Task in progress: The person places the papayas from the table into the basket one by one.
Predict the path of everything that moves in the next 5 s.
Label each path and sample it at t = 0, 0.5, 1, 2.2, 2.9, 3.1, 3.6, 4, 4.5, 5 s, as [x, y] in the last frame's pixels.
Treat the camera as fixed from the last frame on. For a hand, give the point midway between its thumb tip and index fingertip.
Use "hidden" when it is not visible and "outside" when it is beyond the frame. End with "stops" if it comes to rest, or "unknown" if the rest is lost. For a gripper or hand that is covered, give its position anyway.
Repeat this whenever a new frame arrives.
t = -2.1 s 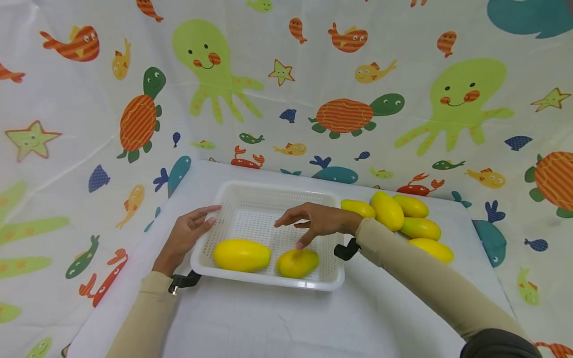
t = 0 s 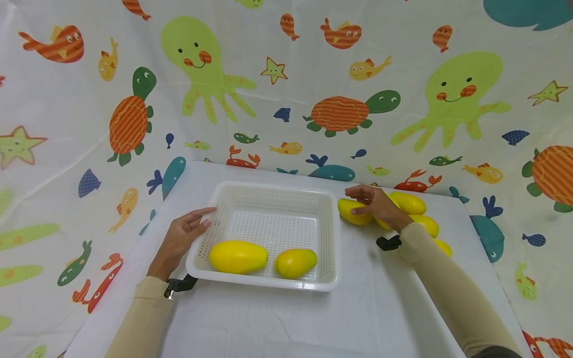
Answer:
small yellow papaya: [355, 212] [355, 216] [355, 214] [344, 189] [316, 186] [307, 187] [286, 194] [270, 201] [257, 211] [247, 220]
right hand: [344, 202] [340, 213] [342, 209] [334, 185] [306, 182] [297, 184] [275, 191] [257, 199] [243, 209] [233, 219]

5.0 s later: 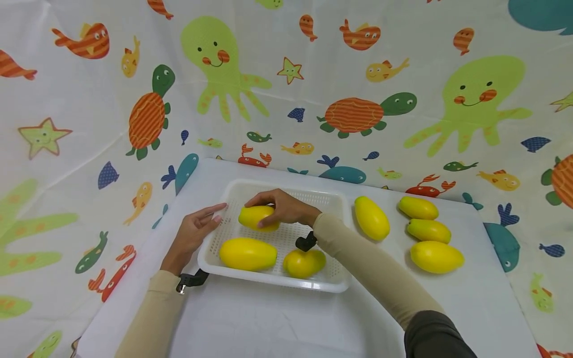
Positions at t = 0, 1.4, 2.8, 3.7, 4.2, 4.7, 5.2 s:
small yellow papaya: [260, 218] [249, 227] stops
right hand: [244, 216] [234, 225] [254, 202] [318, 190] [345, 197] [361, 204] [366, 211]

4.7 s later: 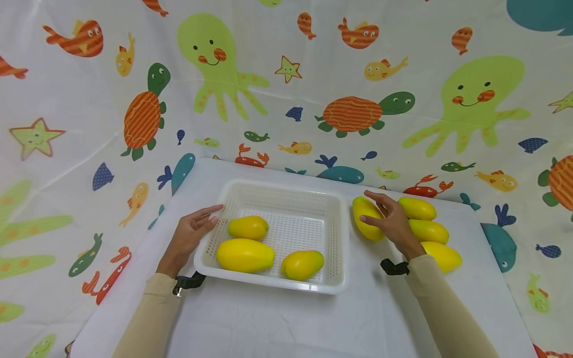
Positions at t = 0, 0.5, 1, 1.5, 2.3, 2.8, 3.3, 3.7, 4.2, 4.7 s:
large yellow papaya: [368, 218] [369, 218] [368, 218] [371, 205] [342, 198] [324, 201] [305, 203] [291, 205] [284, 212] [284, 220]
right hand: [359, 204] [364, 211] [363, 212] [366, 199] [337, 194] [317, 196] [297, 198] [283, 201] [274, 210] [274, 216]

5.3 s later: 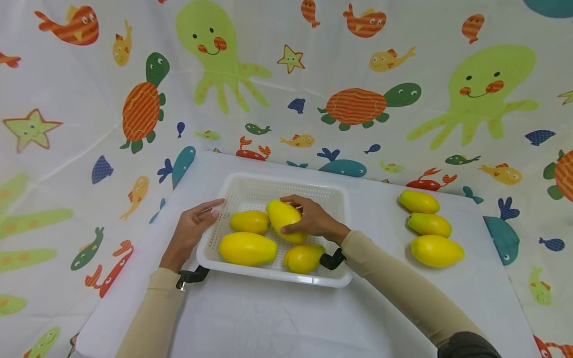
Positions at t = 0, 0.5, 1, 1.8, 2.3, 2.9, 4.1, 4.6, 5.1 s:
large yellow papaya: [286, 221] [287, 224] [287, 227] [284, 234] stops
right hand: [274, 215] [279, 214] [281, 220] [279, 228] [281, 224] [300, 205] [369, 172] [391, 172] [407, 176]

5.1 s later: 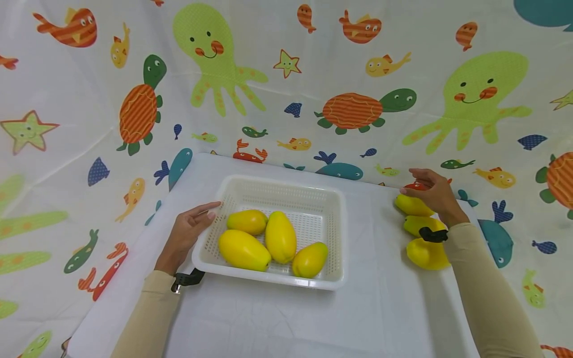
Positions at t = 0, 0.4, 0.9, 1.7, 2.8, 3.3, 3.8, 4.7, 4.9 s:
small yellow-green papaya: [414, 205] [414, 205] [413, 203] [415, 192] [375, 182] [352, 192] [336, 205] [316, 222] [314, 225]
right hand: [403, 179] [407, 186] [409, 199] [409, 189] [370, 181] [346, 191] [330, 204] [309, 223] [307, 225]

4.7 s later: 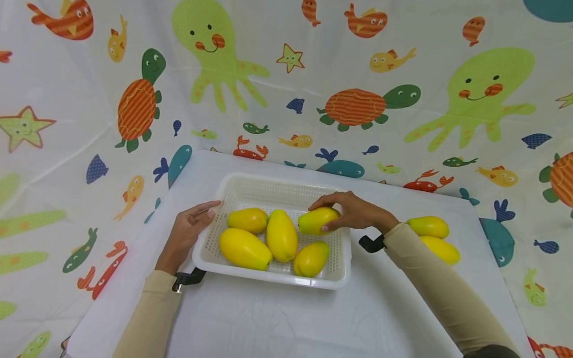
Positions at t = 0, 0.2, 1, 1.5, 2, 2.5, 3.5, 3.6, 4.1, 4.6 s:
right hand: [311, 221] [309, 223] [308, 225] [306, 228] [306, 227] [319, 214] [400, 196] [407, 197] [426, 206] [428, 217]

